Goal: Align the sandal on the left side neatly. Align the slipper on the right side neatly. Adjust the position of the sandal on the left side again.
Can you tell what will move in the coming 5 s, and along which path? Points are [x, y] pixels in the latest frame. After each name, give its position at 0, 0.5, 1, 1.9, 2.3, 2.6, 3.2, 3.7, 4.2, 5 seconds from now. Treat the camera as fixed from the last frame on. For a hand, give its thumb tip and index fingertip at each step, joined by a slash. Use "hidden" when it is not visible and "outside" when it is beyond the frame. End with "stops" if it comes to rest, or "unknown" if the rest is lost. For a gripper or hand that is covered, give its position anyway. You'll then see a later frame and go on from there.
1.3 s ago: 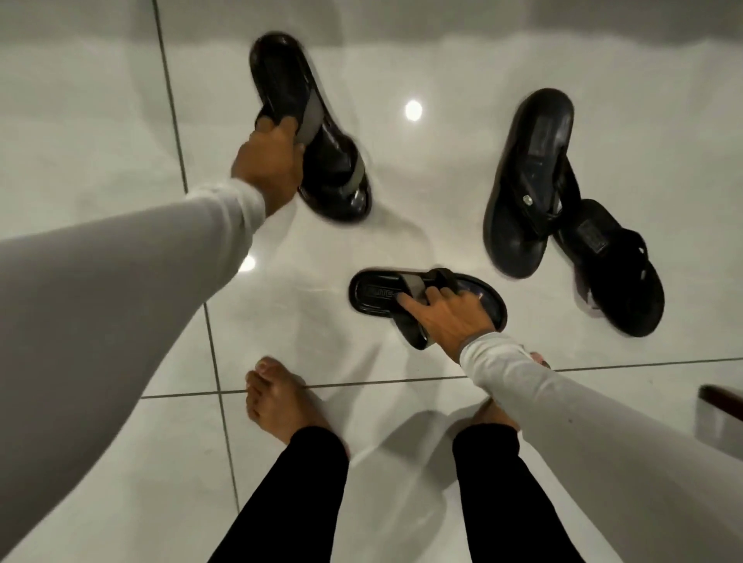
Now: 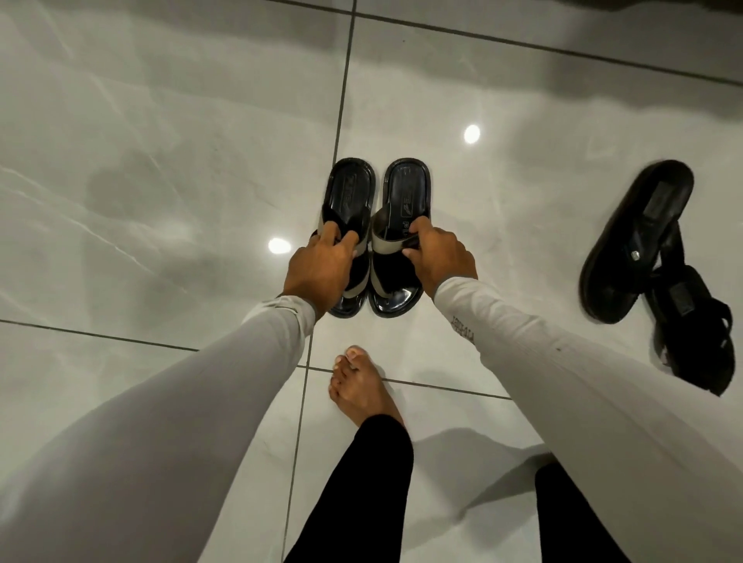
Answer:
black flip-flop slipper: [635, 240] [635, 240] [639, 239] [606, 272] [613, 267] [692, 236] outside outside stops
black flip-flop slipper: [692, 329] [692, 329] [695, 321] [690, 288] [695, 283] outside outside outside outside outside
left hand: [347, 258]/[348, 241] [455, 296]/[444, 262] [631, 291]/[653, 257] [623, 314]/[636, 287] [646, 302]/[655, 264] outside outside outside [548, 274]/[531, 212] [356, 248]/[363, 188]
right hand: [410, 249]/[417, 232] [567, 325]/[574, 280] [694, 356]/[684, 321] [683, 322]/[680, 292] [681, 318]/[690, 268] outside outside outside [616, 276]/[626, 207] [421, 266]/[405, 209]

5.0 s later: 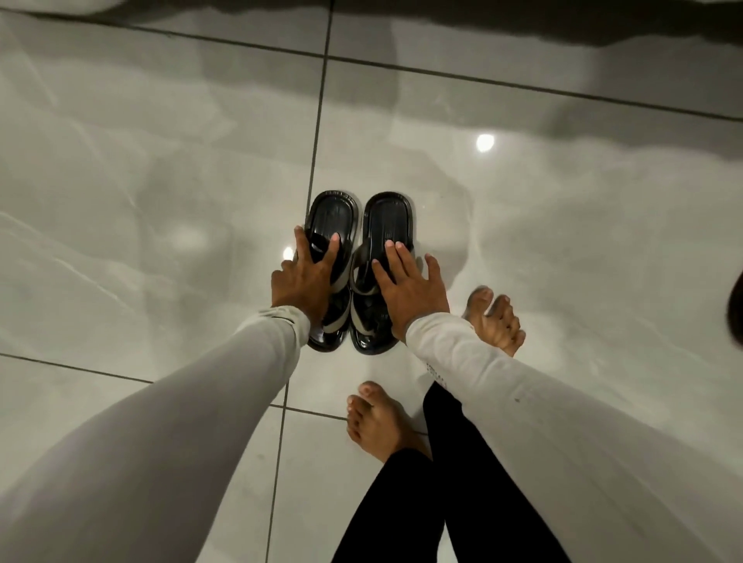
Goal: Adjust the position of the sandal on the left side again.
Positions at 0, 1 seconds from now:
black sandal with grey straps: [329, 270] [381, 181]
black sandal with grey straps: [381, 273] [436, 194]
left hand: [328, 294]/[335, 234] [404, 230]/[396, 157]
right hand: [394, 313]/[379, 255] [466, 262]/[453, 183]

